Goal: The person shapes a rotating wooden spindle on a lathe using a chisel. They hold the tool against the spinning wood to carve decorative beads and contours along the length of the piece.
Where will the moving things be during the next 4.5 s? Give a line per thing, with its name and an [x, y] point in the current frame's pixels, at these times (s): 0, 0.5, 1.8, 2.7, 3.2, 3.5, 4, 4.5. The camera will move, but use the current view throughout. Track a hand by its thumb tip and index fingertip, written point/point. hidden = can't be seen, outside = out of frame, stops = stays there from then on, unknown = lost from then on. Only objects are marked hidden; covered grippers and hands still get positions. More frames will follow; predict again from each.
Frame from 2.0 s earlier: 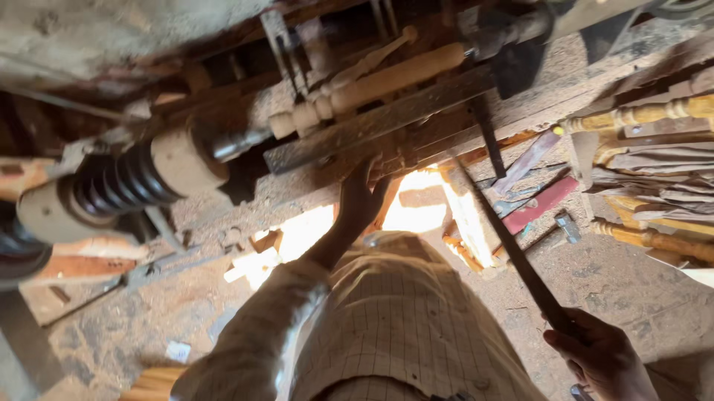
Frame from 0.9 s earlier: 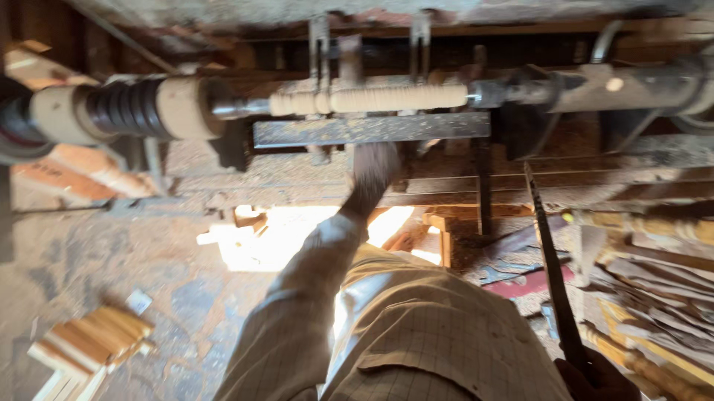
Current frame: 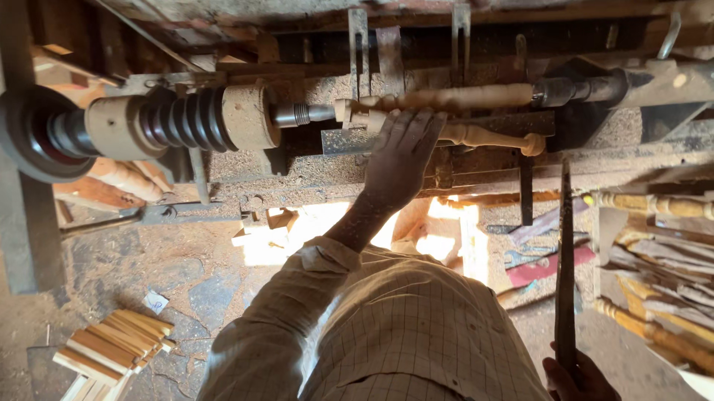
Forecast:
long dark turning chisel: [566, 278] [525, 288] [494, 261] [488, 248] [479, 243] [478, 241] [478, 238] [460, 238]
finished slender wooden spindle: [444, 130] [451, 123] [442, 121] [441, 111] [380, 23] [382, 12] stops
left hand: [423, 148]/[441, 112] [438, 141]/[440, 107] [420, 132]/[432, 106] [411, 117]/[430, 96] [443, 173]/[471, 153] [459, 167]/[476, 148] [452, 165]/[475, 148] [442, 158]/[469, 142]
right hand: [547, 363]/[555, 346] [522, 381]/[531, 359] [494, 354]/[509, 333] [490, 329]/[504, 315] [480, 325]/[491, 309] [477, 324]/[493, 307] [484, 333]/[498, 304] [451, 324]/[475, 303]

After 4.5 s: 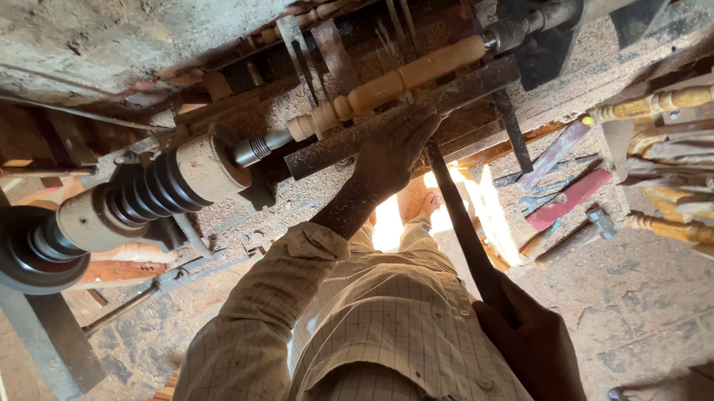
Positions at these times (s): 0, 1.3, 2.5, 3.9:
long dark turning chisel: [459, 214] [461, 212] [490, 191] [437, 220]
left hand: [416, 139]/[437, 116] [414, 141]/[434, 118] [433, 128]/[442, 111] [413, 139]/[428, 114]
right hand: [474, 303]/[494, 274] [485, 306]/[505, 261] [538, 274]/[544, 224] [447, 302]/[467, 261]

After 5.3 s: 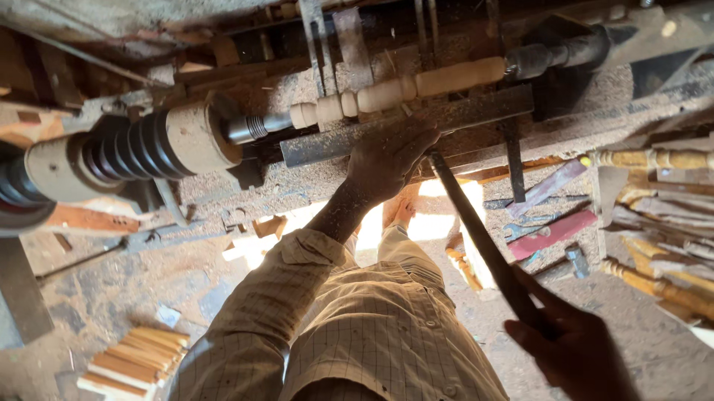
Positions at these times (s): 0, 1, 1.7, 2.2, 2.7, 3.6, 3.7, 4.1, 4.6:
long dark turning chisel: [473, 223] [437, 235] [455, 232] [511, 192] [444, 232] [464, 227] [464, 229] [448, 230] [447, 229]
left hand: [430, 151]/[434, 135] [426, 151]/[440, 137] [418, 145]/[440, 132] [432, 137]/[432, 124] [414, 142]/[431, 125] [438, 147]/[446, 131] [441, 152]/[450, 134] [420, 153]/[437, 134] [419, 146]/[436, 130]
right hand: [507, 330]/[520, 279] [433, 341]/[467, 301] [464, 334]/[489, 286] [589, 259]/[580, 234] [455, 327]/[479, 282] [487, 315]/[504, 270] [484, 325]/[503, 278] [465, 330]/[486, 279] [460, 329]/[483, 281]

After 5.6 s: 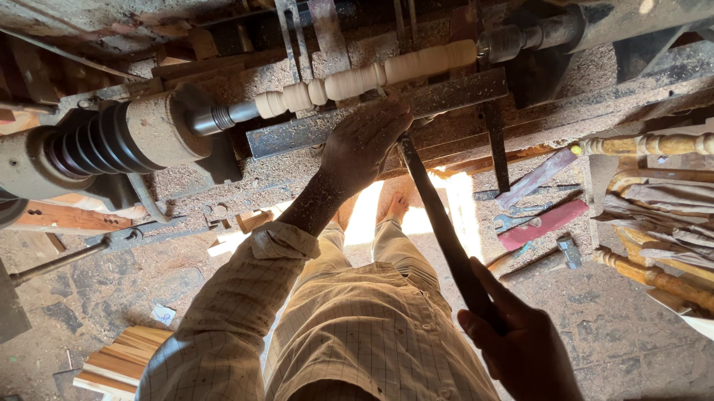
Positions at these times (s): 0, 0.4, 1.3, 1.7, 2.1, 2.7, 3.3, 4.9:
long dark turning chisel: [438, 219] [471, 208] [480, 205] [487, 201] [495, 195] [482, 194] [458, 204] hidden
left hand: [400, 134]/[411, 116] [403, 133]/[411, 111] [431, 135]/[438, 119] [430, 131]/[436, 113] [433, 130]/[435, 110] [428, 131]/[428, 109] [423, 128]/[426, 113] outside
right hand: [458, 318]/[474, 268] [515, 296]/[516, 247] [512, 301]/[523, 251] [536, 295]/[540, 245] [549, 284]/[548, 236] [528, 286]/[528, 235] [488, 302]/[501, 252] unknown

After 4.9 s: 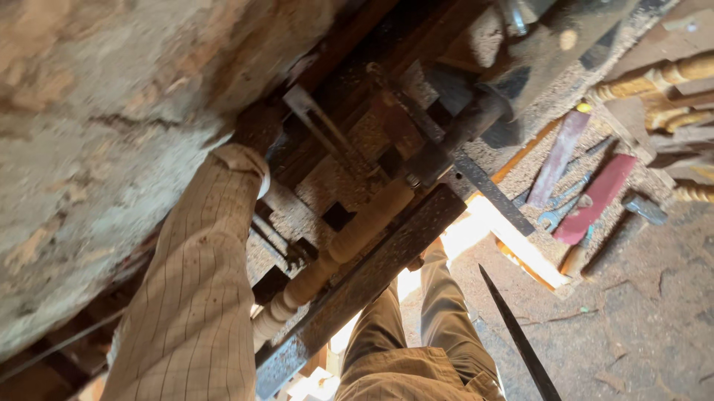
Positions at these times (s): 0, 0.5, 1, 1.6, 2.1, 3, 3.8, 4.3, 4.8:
long dark turning chisel: hidden hidden [558, 326] [577, 245] [586, 262] [543, 292] [517, 262] [499, 250] [462, 323]
finished slender wooden spindle: hidden hidden hidden outside outside [263, 318] stops
left hand: [293, 99]/[293, 76] [294, 104]/[285, 80] [235, 181]/[230, 145] outside [357, 384]/[362, 357] [364, 327]/[345, 309] [428, 242]/[414, 222] [417, 236]/[401, 215] [399, 278]/[392, 260]

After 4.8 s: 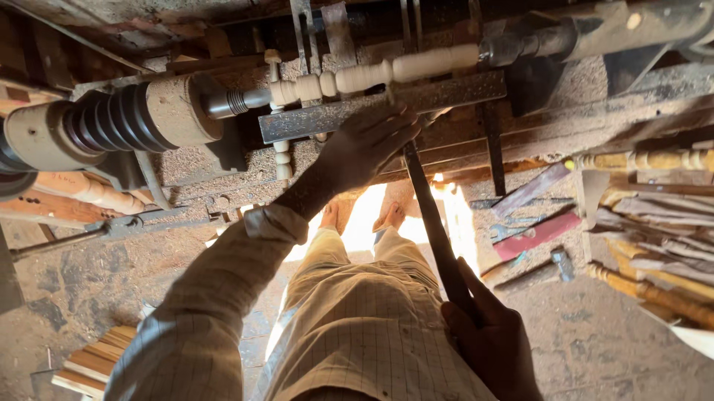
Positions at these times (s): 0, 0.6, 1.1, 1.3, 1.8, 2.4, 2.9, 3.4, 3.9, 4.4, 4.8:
long dark turning chisel: [428, 212] [416, 214] [409, 224] [407, 221] [409, 220] [441, 211] [415, 214] [490, 188] [431, 207] [496, 191] [470, 208]
left hand: [405, 153]/[416, 127] [398, 144]/[416, 121] [392, 141]/[413, 121] [396, 145]/[412, 122] [394, 140]/[413, 123] [406, 142]/[415, 117] [400, 145]/[414, 117] [413, 134]/[414, 113] [402, 135]/[414, 111] [412, 126]/[414, 109] [397, 129]/[409, 111]
right hand: [446, 307]/[464, 264] [415, 307]/[445, 268] [404, 309]/[433, 264] [404, 310]/[433, 266] [405, 307]/[436, 262] [466, 299]/[476, 252] [416, 305]/[443, 263] [545, 255]/[540, 217] [454, 304]/[469, 256] [561, 264]/[553, 230] [514, 296]/[521, 252]

